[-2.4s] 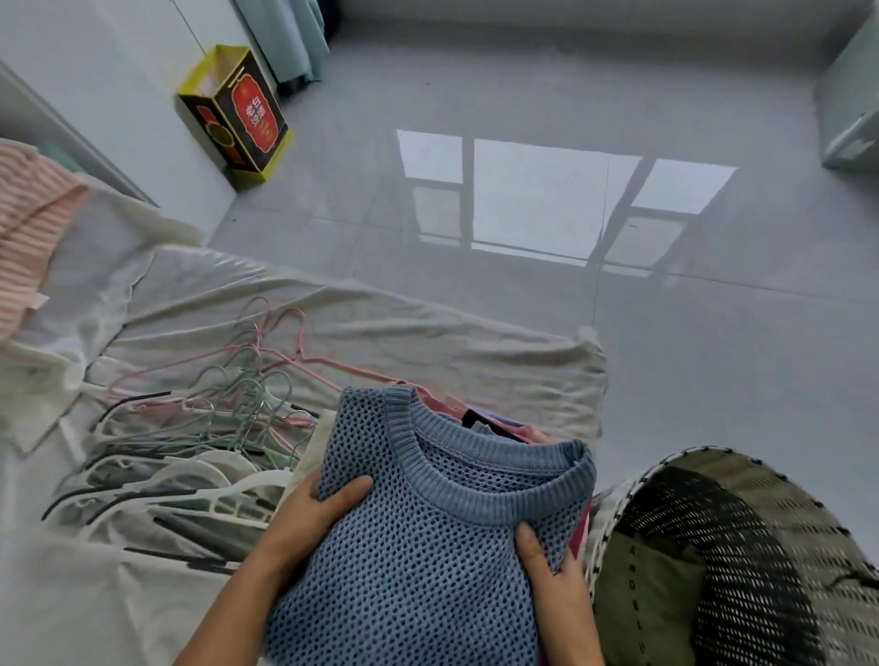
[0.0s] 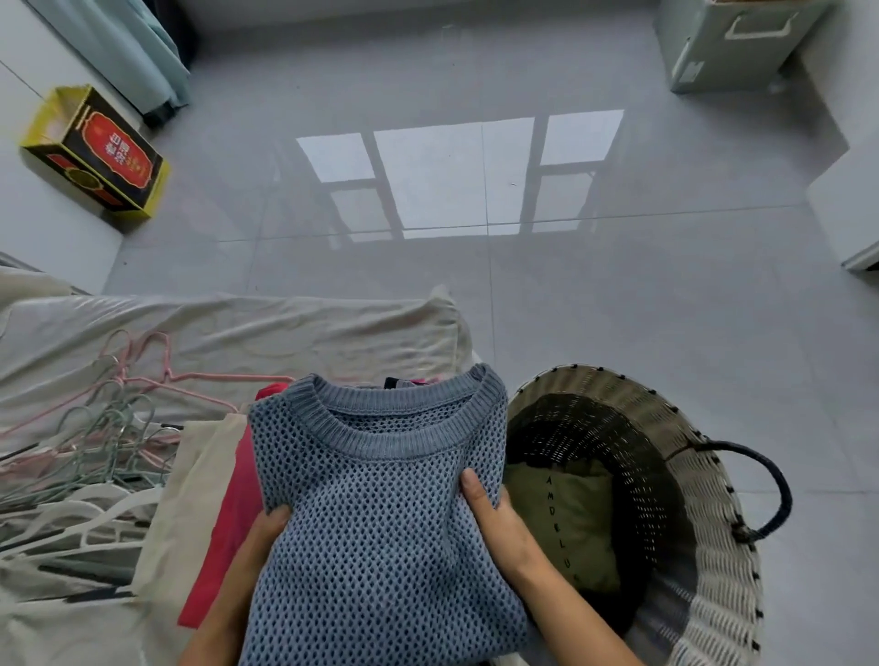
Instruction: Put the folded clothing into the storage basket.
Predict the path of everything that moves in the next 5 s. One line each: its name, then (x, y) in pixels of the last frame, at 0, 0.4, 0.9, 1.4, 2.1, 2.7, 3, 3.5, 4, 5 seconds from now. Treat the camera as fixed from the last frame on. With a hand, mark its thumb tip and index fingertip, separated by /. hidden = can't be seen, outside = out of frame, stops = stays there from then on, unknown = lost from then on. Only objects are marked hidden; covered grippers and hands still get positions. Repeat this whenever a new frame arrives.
folded clothes stack topped by blue knit sweater: (385, 533) (368, 522) (376, 518) (406, 522) (449, 524) (492, 522) (559, 533) (600, 540) (577, 533) (564, 520)
left hand: (307, 489)/(310, 478) (263, 508)/(242, 463) (281, 486)/(271, 479) (308, 493)/(293, 463) (386, 475)/(347, 465) (431, 476)/(413, 484) (495, 478)/(477, 469) (545, 495)/(527, 496) (528, 499)/(515, 499) (575, 558)/(528, 493)
right hand: (468, 463)/(467, 456) (421, 487)/(457, 462) (423, 469)/(430, 479) (464, 480)/(472, 467) (511, 516)/(507, 467) (558, 517)/(547, 478) (616, 504)/(610, 488) (661, 525)/(643, 499) (609, 507)/(615, 506) (567, 512)/(588, 489)

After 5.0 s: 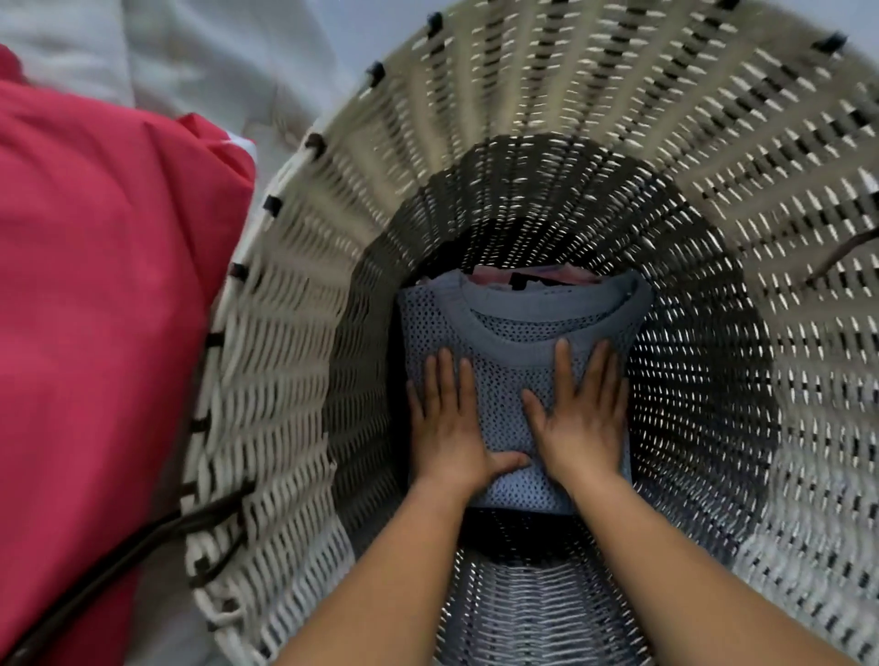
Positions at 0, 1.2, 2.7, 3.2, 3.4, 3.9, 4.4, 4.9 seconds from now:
folded clothes stack topped by blue knit sweater: (519, 391) (453, 449) (453, 449) (453, 449) (453, 449) (453, 449) (453, 449) hidden
folded clothes stack topped by red jacket: (89, 343) (131, 404) (40, 436) outside (82, 424) (31, 429) (203, 249) (711, 535)
left hand: (530, 451)/(457, 354) outside unknown
right hand: (524, 382)/(566, 340) outside outside unknown

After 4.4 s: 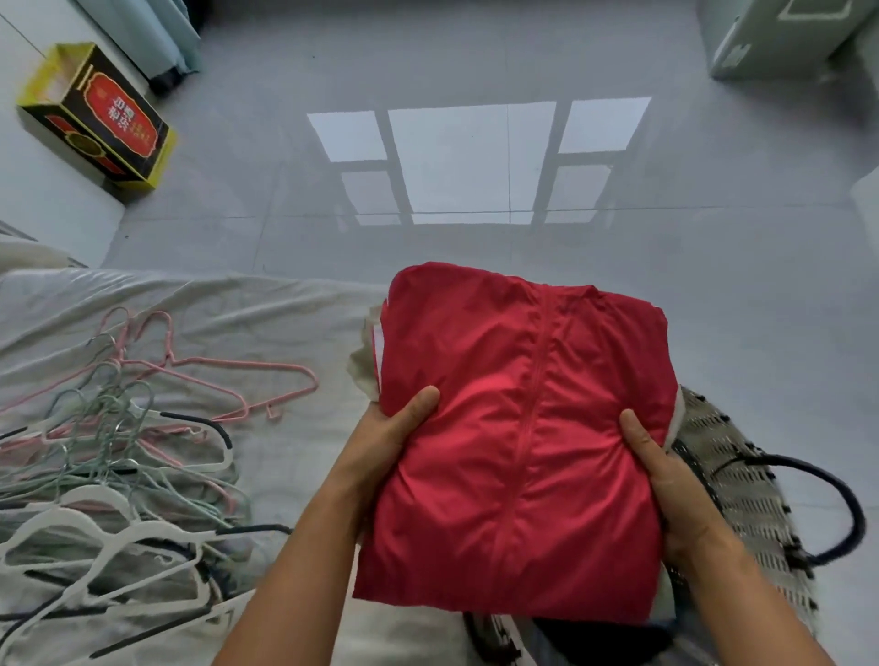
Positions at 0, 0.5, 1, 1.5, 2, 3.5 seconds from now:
folded clothes stack topped by red jacket: (519, 446) (719, 584) (625, 540) (608, 536) (601, 534) (598, 540)
left hand: (437, 394)/(437, 376) (654, 519)/(606, 494) (572, 507)/(557, 498) (569, 507)/(519, 482) (582, 502)/(542, 479) (527, 544)/(502, 551)
right hand: (624, 432)/(584, 422) (819, 572)/(762, 561) (676, 525)/(664, 542) (651, 525)/(679, 521) (635, 484)/(648, 467) (673, 562)/(691, 581)

